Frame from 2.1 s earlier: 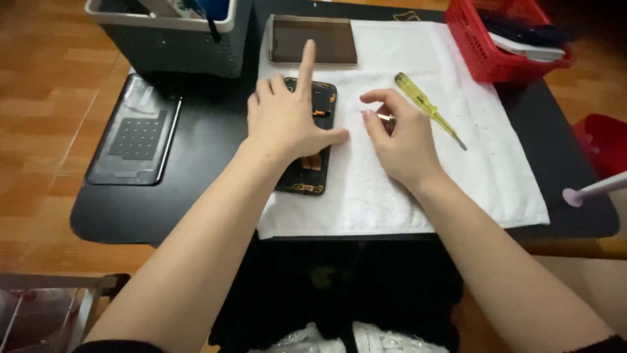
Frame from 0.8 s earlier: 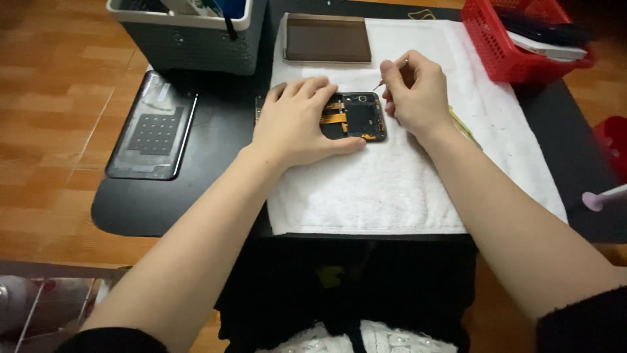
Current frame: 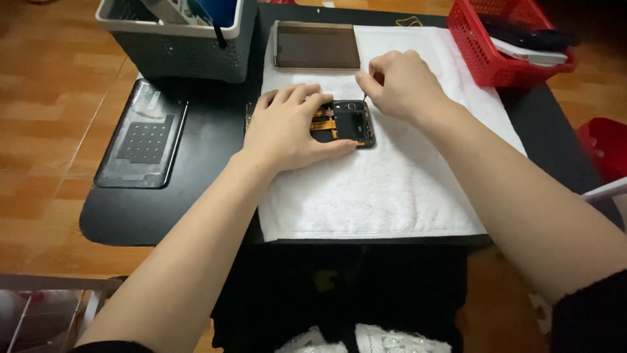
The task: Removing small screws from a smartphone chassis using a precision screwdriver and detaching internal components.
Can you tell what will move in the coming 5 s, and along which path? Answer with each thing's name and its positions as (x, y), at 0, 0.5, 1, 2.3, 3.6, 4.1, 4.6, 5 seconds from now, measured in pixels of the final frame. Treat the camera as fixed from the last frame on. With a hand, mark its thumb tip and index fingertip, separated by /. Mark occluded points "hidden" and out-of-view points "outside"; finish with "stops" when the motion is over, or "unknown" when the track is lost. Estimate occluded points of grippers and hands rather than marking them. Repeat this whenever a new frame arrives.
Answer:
left hand: (353, 145)/(329, 98) (349, 105)/(323, 102) (350, 106)/(323, 103) (350, 105)/(324, 103) (426, 104)/(442, 109) unknown
right hand: (360, 74)/(380, 93) (360, 86)/(375, 96) (360, 69)/(360, 79) (369, 82)/(353, 73) (411, 104)/(408, 103) (377, 97)/(379, 102) (381, 102)/(377, 86) (380, 102)/(375, 90)

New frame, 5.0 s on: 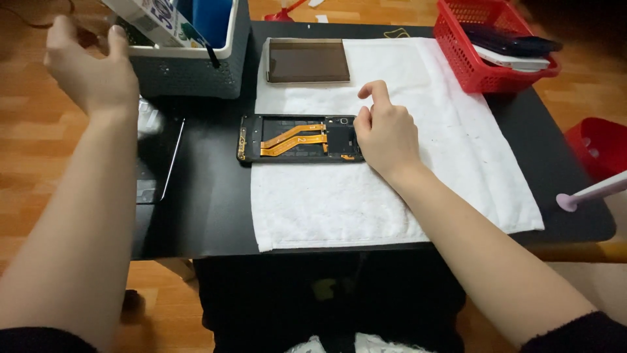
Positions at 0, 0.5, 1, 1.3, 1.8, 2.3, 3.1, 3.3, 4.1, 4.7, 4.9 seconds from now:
silver precision screwdriver: hidden hidden (373, 104) (373, 96) (366, 101) stops
left hand: (112, 24)/(97, 34) (138, 71)/(89, 48) (333, 122)/(332, 115) (335, 121)/(332, 116) (335, 122)/(334, 114) (333, 123)/(333, 115) (336, 121)/(336, 113) (334, 120)/(343, 111) (321, 121)/(355, 118) stops
right hand: (369, 111)/(364, 99) (370, 111)/(365, 99) (359, 114)/(362, 103) (356, 102)/(357, 98) (350, 78)/(357, 110) (344, 80)/(353, 110) (364, 104)/(357, 105) (360, 98)/(357, 110) (365, 99)/(345, 92) (361, 98)/(342, 87) (359, 97)/(344, 86)

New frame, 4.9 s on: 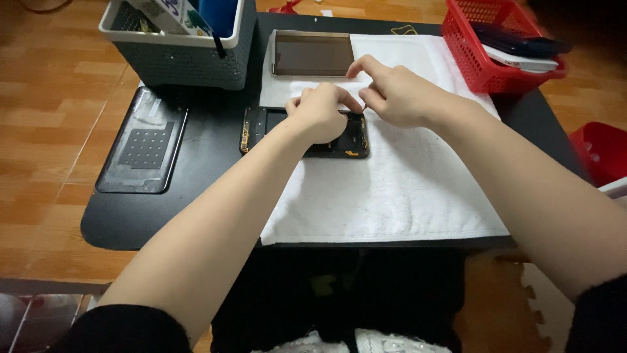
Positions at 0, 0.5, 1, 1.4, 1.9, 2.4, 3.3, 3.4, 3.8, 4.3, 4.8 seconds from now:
silver precision screwdriver: (370, 98) (395, 105) (394, 115) (395, 115) (390, 115) (376, 99) (379, 115) (378, 116) (378, 115) (372, 115) (372, 118)
left hand: (327, 117)/(363, 115) (358, 107)/(357, 115) (359, 107)/(353, 98) (346, 61)/(349, 55) (338, 39)/(342, 40) (323, 95)/(328, 95) (337, 102)/(330, 104) stops
right hand: (368, 92)/(353, 81) (395, 105)/(384, 81) (391, 116)/(383, 95) (395, 117)/(381, 104) (380, 114)/(382, 112) (368, 86)/(369, 104) (372, 100)/(373, 122) (371, 102)/(372, 122) (369, 103)/(373, 124) (362, 107)/(378, 128) (363, 111)/(375, 128)

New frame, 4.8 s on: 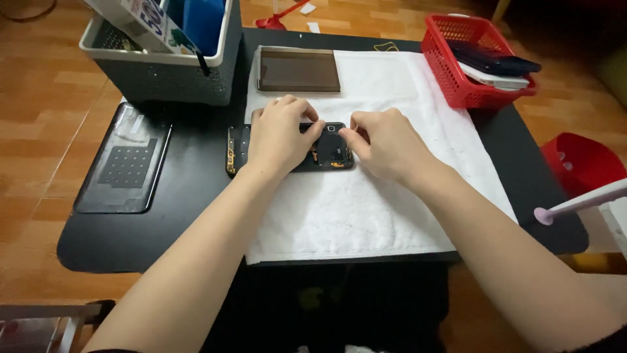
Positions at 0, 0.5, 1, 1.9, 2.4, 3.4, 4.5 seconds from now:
silver precision screwdriver: (355, 136) (355, 138) (356, 137) (363, 150) (364, 176) (362, 141) (356, 140)
right hand: (346, 130)/(357, 147) (347, 133)/(356, 148) (348, 132)/(359, 150) (355, 142)/(363, 160) (348, 187)/(364, 176) (354, 132)/(357, 143) (350, 125)/(379, 148)

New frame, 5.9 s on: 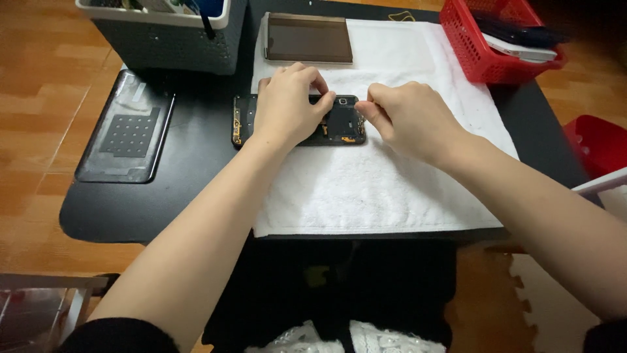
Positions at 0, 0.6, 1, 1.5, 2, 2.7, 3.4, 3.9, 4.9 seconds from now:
silver precision screwdriver: (368, 115) (368, 114) hidden hidden hidden hidden hidden hidden (384, 110)
left hand: (331, 91)/(322, 99) (332, 91)/(322, 100) (331, 91)/(322, 100) (332, 92)/(322, 99) (332, 89)/(325, 94) (349, 124)/(362, 127) (353, 122)/(362, 127) (356, 120)/(363, 126) (365, 127)/(361, 129)
right hand: (361, 105)/(384, 118) (374, 116)/(371, 123) (354, 95)/(355, 97) (360, 103)/(353, 99) (372, 110)/(352, 92) (374, 108)/(352, 96) (363, 104)/(355, 101) (361, 103)/(354, 98) (388, 110)/(378, 85)

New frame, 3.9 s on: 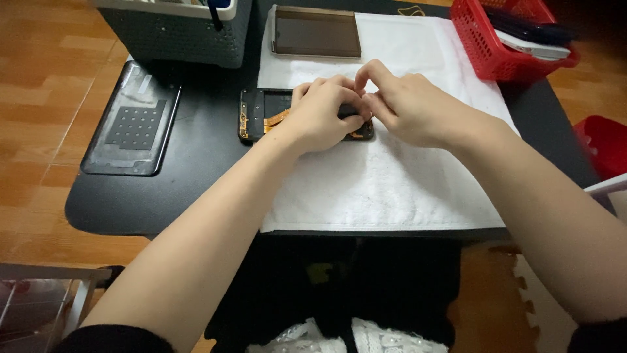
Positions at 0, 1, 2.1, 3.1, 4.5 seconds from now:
left hand: (362, 117)/(369, 122) (371, 123)/(367, 126) (348, 45)/(356, 42) (332, 93)/(334, 91) (335, 86)/(330, 95)
right hand: (369, 99)/(361, 94) (396, 107)/(386, 81) (395, 107)/(392, 87) (379, 101)/(377, 107) (375, 109)/(400, 135)

